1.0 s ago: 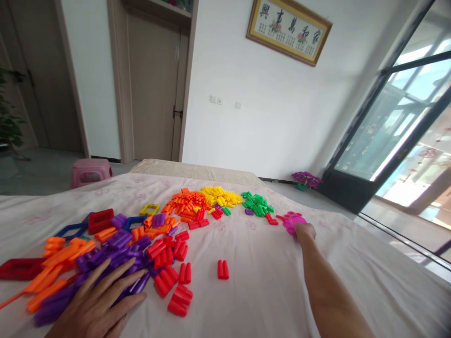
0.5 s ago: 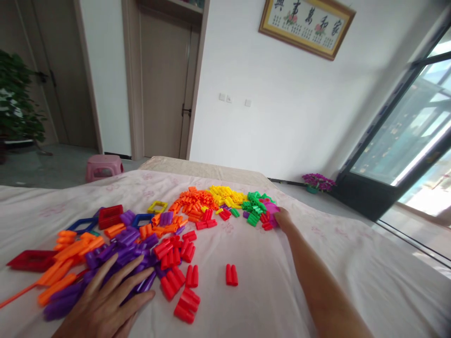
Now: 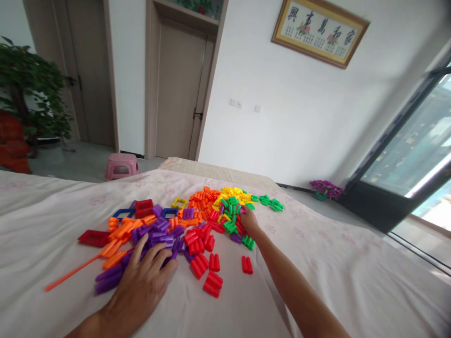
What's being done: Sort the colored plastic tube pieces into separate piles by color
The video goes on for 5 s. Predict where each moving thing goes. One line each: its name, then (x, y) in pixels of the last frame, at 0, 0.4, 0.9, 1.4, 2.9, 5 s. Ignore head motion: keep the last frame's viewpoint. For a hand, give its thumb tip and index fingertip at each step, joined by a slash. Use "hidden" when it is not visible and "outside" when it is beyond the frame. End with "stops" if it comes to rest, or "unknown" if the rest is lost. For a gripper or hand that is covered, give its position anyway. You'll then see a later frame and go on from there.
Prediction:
pink paw-shaped plastic scoop: (242, 212) (222, 207) (192, 200) (262, 247) (230, 212) hidden
pile of mixed-color plastic tube pieces: (161, 237) (156, 238) (139, 246) (142, 244) (143, 238) (145, 238)
left hand: (171, 269)/(178, 264) (151, 255)/(157, 247) (158, 270)/(172, 254) (190, 302)/(199, 286) (179, 276)/(183, 261) (113, 252)/(122, 243)
right hand: (237, 215)/(234, 208) (206, 217)/(203, 209) (201, 202)/(200, 189) (270, 253)/(268, 241) (233, 211)/(228, 201) unknown

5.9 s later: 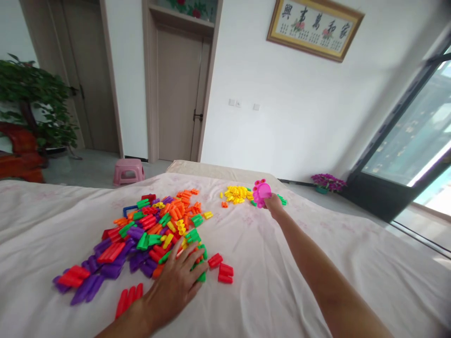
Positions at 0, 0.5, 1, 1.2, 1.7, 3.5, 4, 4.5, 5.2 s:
pink paw-shaped plastic scoop: (262, 193) (266, 191) (243, 198) (252, 190) (237, 186) (285, 198) (245, 199) (244, 209) (243, 188)
pile of mixed-color plastic tube pieces: (147, 239) (156, 233) (155, 236) (155, 236) (155, 236) hidden (176, 228) (175, 228) (172, 228)
bunch of yellow plastic tube pieces: (237, 194) (237, 194) (231, 194) (228, 198) (226, 199) (211, 221) stops
bunch of green plastic tube pieces: (281, 200) (281, 200) (281, 200) (281, 200) (281, 200) (274, 199) (234, 217) stops
right hand: (262, 201)/(259, 198) (272, 197)/(271, 194) (254, 204)/(250, 201) (260, 197)/(258, 194) (246, 191)/(241, 189) (292, 204)/(290, 202) (261, 201)/(255, 198) (259, 212)/(254, 208) (251, 193)/(248, 190)

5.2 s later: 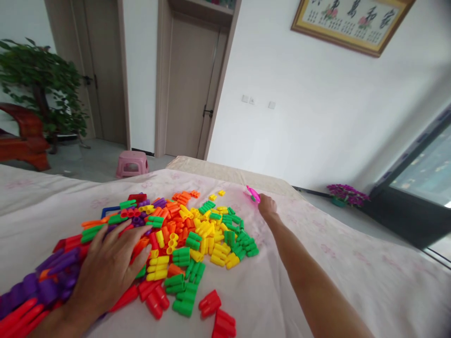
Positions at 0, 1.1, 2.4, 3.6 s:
pink paw-shaped plastic scoop: (254, 195) (277, 246) (153, 204) (197, 274)
pile of mixed-color plastic tube pieces: (155, 246) (145, 253) (119, 267) (133, 270)
left hand: (147, 249)/(151, 230) (101, 231)/(111, 221) (100, 207)/(127, 205) (92, 329)/(112, 265)
right hand: (263, 202)/(259, 199) (284, 255)/(281, 250) (151, 235)/(160, 213) (196, 294)/(201, 268)

